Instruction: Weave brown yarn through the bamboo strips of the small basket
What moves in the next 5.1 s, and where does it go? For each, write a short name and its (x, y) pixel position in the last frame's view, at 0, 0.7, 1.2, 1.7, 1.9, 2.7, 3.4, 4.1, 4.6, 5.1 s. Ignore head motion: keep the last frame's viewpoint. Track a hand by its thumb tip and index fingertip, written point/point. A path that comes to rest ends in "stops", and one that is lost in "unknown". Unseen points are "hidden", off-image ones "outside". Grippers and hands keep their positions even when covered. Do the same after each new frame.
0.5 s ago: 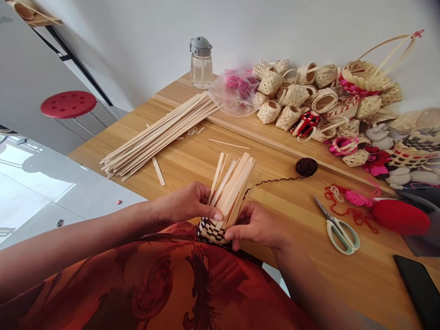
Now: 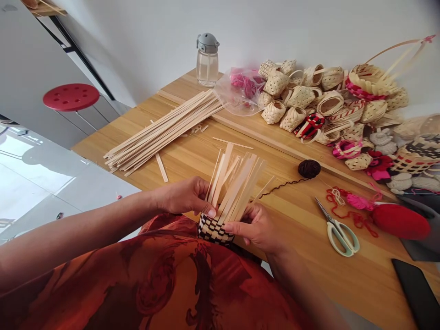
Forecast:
small unfinished bamboo basket: (222, 211) (222, 209) (222, 207) (221, 206) (222, 206) (223, 207) (218, 205) (225, 208) (214, 205) (221, 209)
brown yarn strand: (276, 188) (276, 188) (276, 188) (276, 188) (276, 188) (276, 188) (276, 188) (276, 188) (273, 210) (294, 201)
left hand: (219, 217)/(213, 215) (220, 216)/(219, 218) (219, 213)/(212, 213) (219, 210)/(214, 212) (221, 210)/(213, 210) (218, 188)/(223, 173) (226, 215)/(224, 200) (226, 218)/(223, 213) (218, 208)/(212, 204) (224, 219)/(214, 214)
right hand: (225, 232)/(223, 222) (224, 227)/(226, 221) (225, 223)/(226, 219) (225, 219)/(226, 216) (225, 219)/(226, 215) (233, 206)/(228, 214) (228, 203)/(223, 207) (260, 197)/(251, 186) (236, 222)/(234, 221) (276, 198)/(274, 199)

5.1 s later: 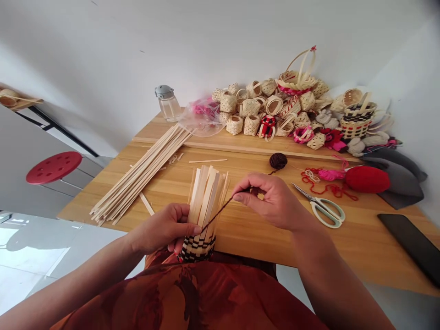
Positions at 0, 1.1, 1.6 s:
brown yarn strand: (235, 195) (247, 197) (261, 223)
right hand: (235, 197)/(235, 199) (254, 192)/(244, 191) (261, 251)/(248, 266)

